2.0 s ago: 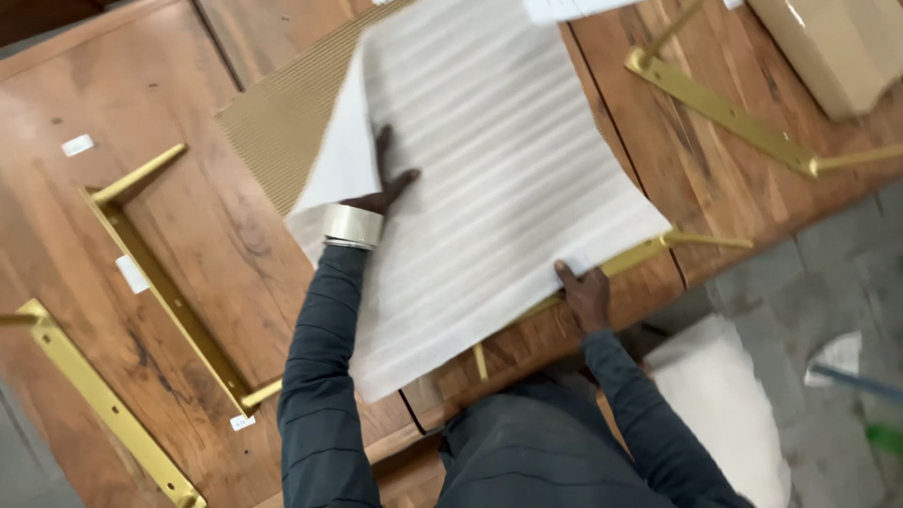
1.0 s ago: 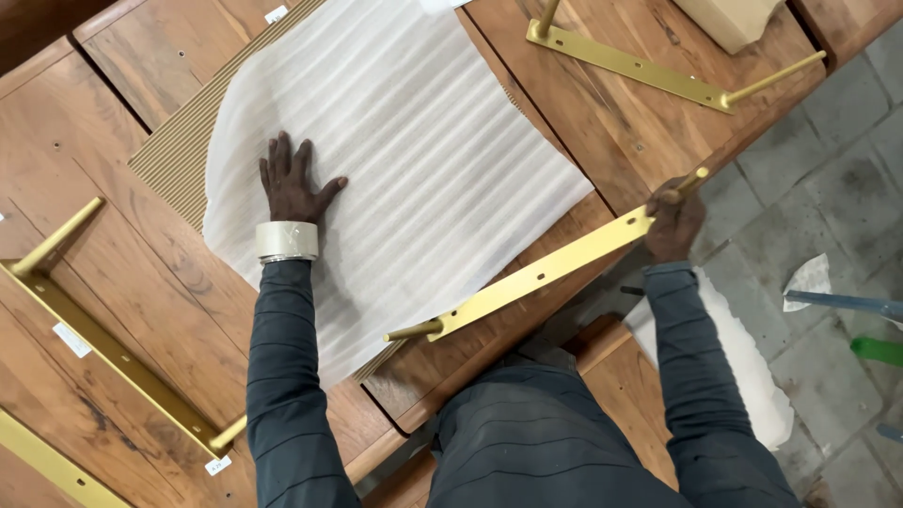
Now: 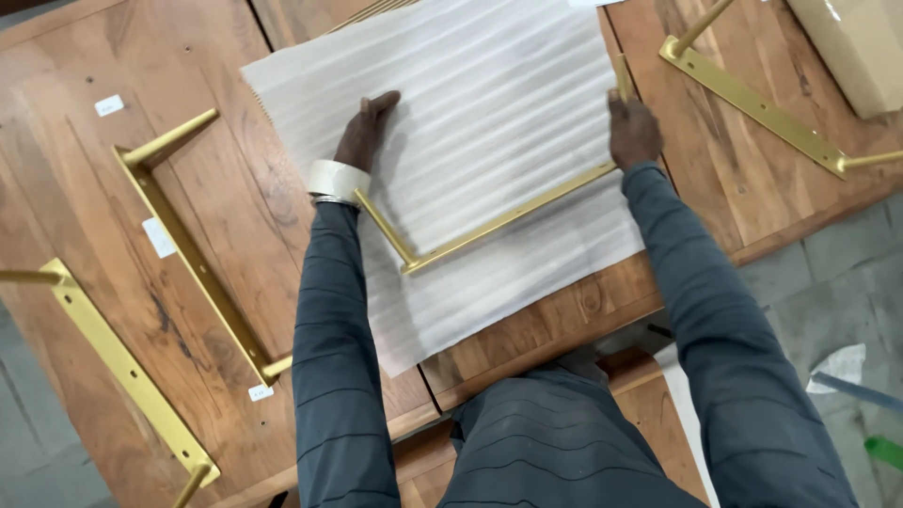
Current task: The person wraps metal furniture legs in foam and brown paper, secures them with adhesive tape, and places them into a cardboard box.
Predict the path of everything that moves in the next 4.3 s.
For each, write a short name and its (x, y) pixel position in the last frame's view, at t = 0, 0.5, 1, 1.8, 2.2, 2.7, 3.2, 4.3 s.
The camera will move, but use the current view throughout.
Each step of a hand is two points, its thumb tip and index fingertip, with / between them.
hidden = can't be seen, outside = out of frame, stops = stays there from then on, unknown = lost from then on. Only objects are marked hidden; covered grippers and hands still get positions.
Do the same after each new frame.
gold metal furniture leg: (519, 214) (529, 214) (519, 219) (501, 225) (500, 226) (495, 228) (500, 228) hidden
roll of clear tape: (339, 181) (306, 213) (414, 364) (403, 370) (400, 373) (400, 374) (422, 403) (431, 315)
left hand: (364, 99)/(395, 95) (314, 114)/(329, 96) (410, 284)/(370, 271) (407, 292)/(383, 273) (404, 294)/(381, 274) (404, 294)/(374, 276) (464, 324)/(404, 294) (462, 241)/(434, 223)
right hand: (612, 91)/(621, 112) (604, 128)/(629, 115) (539, 223)/(544, 209) (529, 223)/(536, 213) (523, 226)/(530, 218) (520, 224)/(527, 216) (542, 284)/(524, 246) (498, 159)/(503, 146)

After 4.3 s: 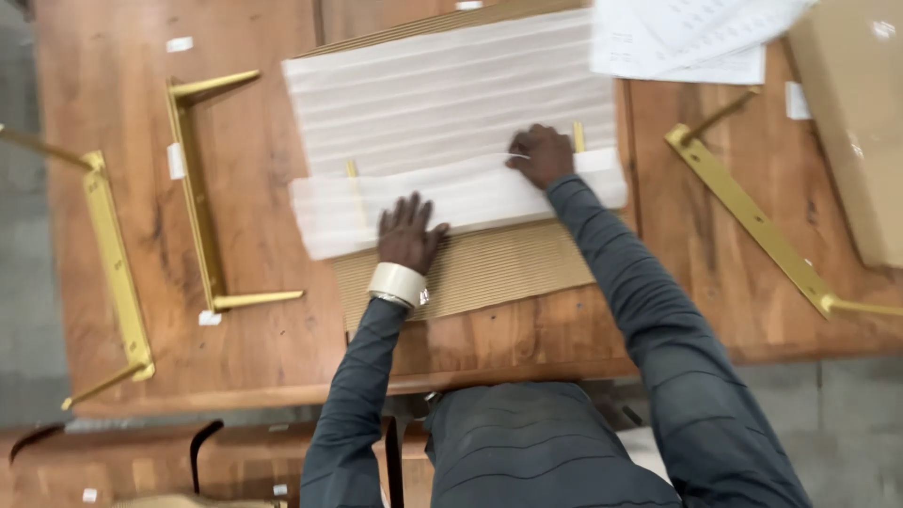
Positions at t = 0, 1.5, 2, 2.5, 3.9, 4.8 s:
white foam sheet: (454, 141) (454, 144) (448, 137) (449, 127) (436, 123) (441, 125)
gold metal furniture leg: (751, 219) (789, 207) (704, 167) (509, 153) (490, 162) (493, 130)
roll of clear tape: (398, 284) (397, 282) (396, 272) (404, 264) stops
left hand: (445, 224)/(427, 203) (441, 218)/(425, 198) (440, 211)/(422, 190) stops
right hand: (505, 162)/(515, 152) outside outside/(860, 240) (654, 186)/(622, 201) (487, 143)/(477, 152) (499, 102)/(482, 113)

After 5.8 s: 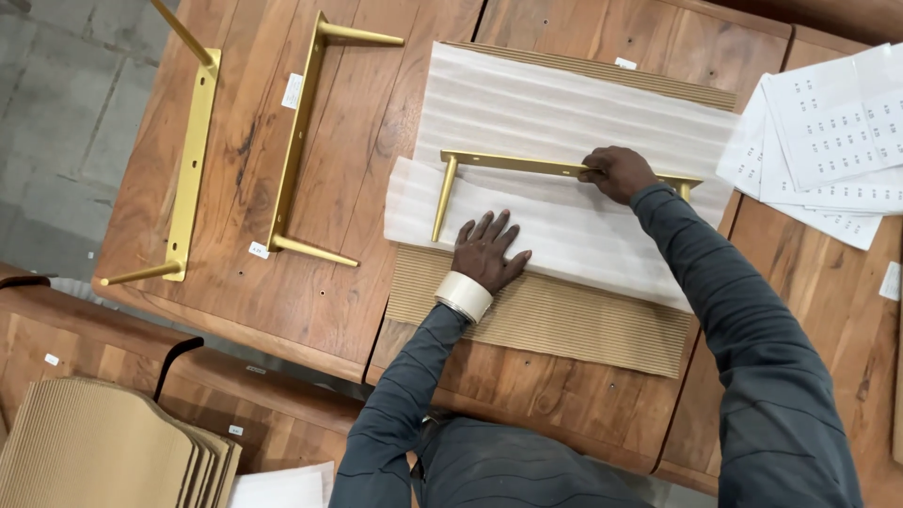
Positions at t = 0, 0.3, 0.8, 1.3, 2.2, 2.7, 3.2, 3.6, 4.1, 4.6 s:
white foam sheet: (562, 176) (563, 173) (562, 177) (565, 178) (557, 178) (550, 214) (554, 217) (553, 212) (548, 217) (556, 197)
brown corrugated paper sheet: (550, 317) (550, 317) (550, 317) (550, 317) (550, 317) (550, 317) (550, 317) (550, 317) (574, 143) (543, 233)
roll of clear tape: (463, 295) (462, 294) (460, 296) (458, 295) (457, 295) (462, 295) (470, 291) (470, 310) (451, 339) (487, 240)
left hand: (528, 253)/(515, 228) (527, 253)/(513, 228) (533, 262)/(513, 228) (533, 263)/(510, 228) (531, 262)/(507, 226) (534, 260)/(510, 228) (541, 267)/(525, 229) (545, 305)/(535, 248) (503, 344)/(531, 311) (550, 227)/(535, 224)
right hand: (581, 177)/(586, 172) (578, 176)/(583, 171) (584, 172)/(591, 170) (585, 180)/(588, 181) (602, 132)/(630, 80) (592, 251)/(588, 239) (578, 257)/(577, 251) (564, 271)/(568, 245) (558, 276)/(565, 252) (574, 210)/(576, 225)

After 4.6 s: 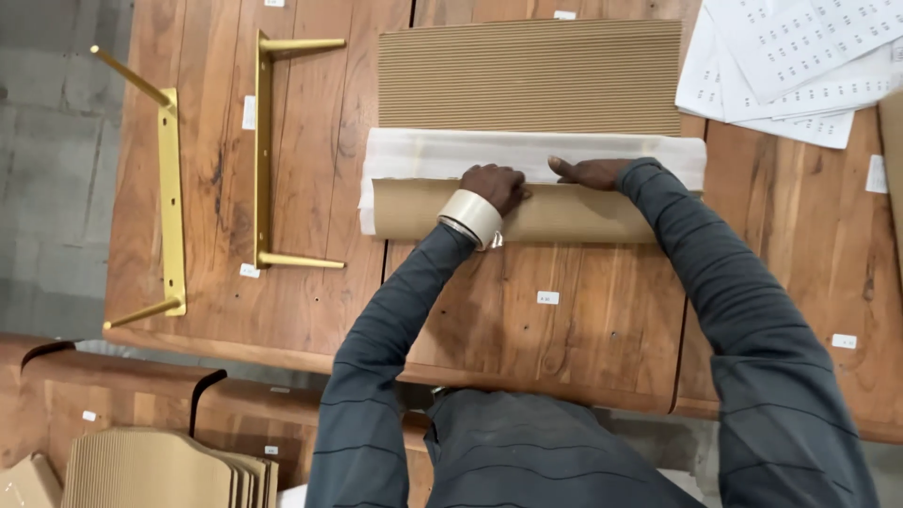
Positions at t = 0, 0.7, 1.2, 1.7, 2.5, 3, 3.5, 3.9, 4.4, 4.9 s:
white foam sheet: (533, 158) (525, 148) (526, 151) (514, 153) (509, 148) hidden hidden hidden hidden hidden
brown corrugated paper sheet: (525, 198) (517, 189) (516, 194) (517, 194) (523, 169) (531, 163) (534, 159) (534, 166) (539, 178) (522, 172)
roll of clear tape: (471, 217) (460, 219) (463, 184) (479, 280) (482, 277) (463, 279) (457, 290) (474, 282) (510, 168) (558, 136)
left hand: (529, 191)/(515, 190) (529, 192)/(516, 139) (534, 157)/(502, 135) (551, 248)/(531, 195) (543, 232)/(525, 190) (524, 245)/(520, 215) (513, 248)/(495, 203) (531, 252)/(513, 199) (549, 97)/(558, 95) (538, 164)/(545, 160)
right hand: (554, 167)/(561, 182) (536, 183)/(552, 183) (537, 181)/(551, 181) (538, 177)/(551, 177) (530, 117)/(525, 111) (538, 204)/(529, 191) (538, 206)/(530, 192) (543, 190)/(529, 177) (516, 202)/(529, 161) (543, 168)/(572, 152)

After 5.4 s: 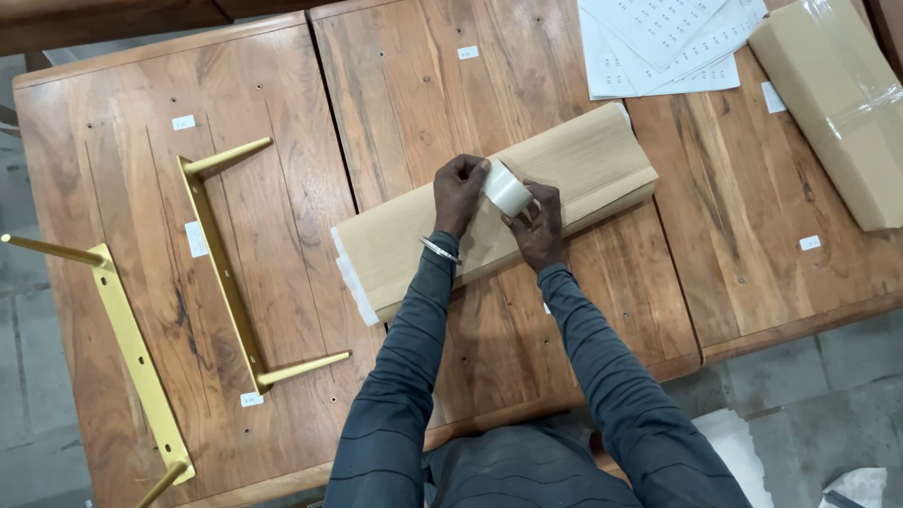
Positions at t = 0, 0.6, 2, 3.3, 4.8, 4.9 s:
brown corrugated paper sheet: (494, 209) (496, 206) (493, 205) (488, 208) (515, 176) (512, 179)
roll of clear tape: (506, 190) (507, 188) (515, 205) (527, 271) (561, 254) (560, 253)
left hand: (486, 165)/(486, 168) (495, 155)/(495, 160) (487, 143)/(478, 148) (504, 250)/(512, 260) (409, 259)/(388, 256) (413, 263)/(399, 265)
right hand: (502, 217)/(523, 186) (501, 218)/(522, 189) (516, 216)/(511, 211) (523, 250)/(521, 251) (529, 226)/(535, 231) (530, 227)/(536, 228)

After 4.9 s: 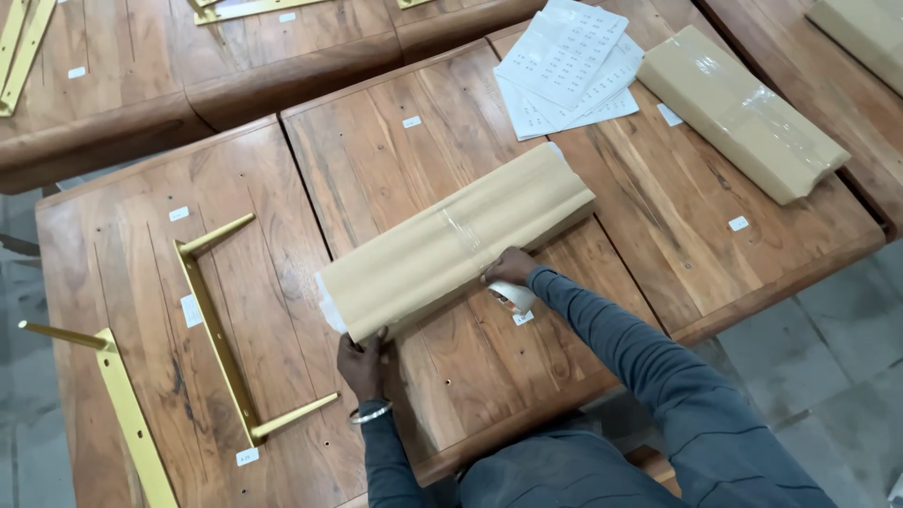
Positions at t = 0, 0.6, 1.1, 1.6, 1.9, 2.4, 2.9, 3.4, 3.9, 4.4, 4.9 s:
brown corrugated paper sheet: (457, 240) (471, 229) (462, 223) (468, 218) (473, 207) (460, 222) (504, 213) (535, 264) (555, 292) (490, 249) (496, 242)
roll of clear tape: (512, 295) (512, 231) (491, 213) (515, 232) (499, 233) (507, 240) (501, 242) (496, 244) (471, 260) (468, 223) (514, 249)
left hand: (381, 328)/(369, 333) (344, 321)/(351, 334) (465, 232)/(452, 214) (459, 221)/(452, 209) (463, 212)/(450, 214) (486, 222)/(447, 218) (530, 218)/(481, 213) (536, 271)/(526, 257) (581, 310)/(555, 284) (514, 265)/(499, 243) (517, 272)/(501, 255)
right hand: (484, 279)/(492, 280) (471, 216)/(479, 213) (455, 197)/(456, 198) (485, 217)/(483, 222) (478, 226)/(476, 229) (500, 270)/(495, 255) (474, 281)/(471, 272) (565, 329)/(555, 327) (459, 263)/(450, 240) (446, 207)/(445, 210) (500, 231)/(499, 234)

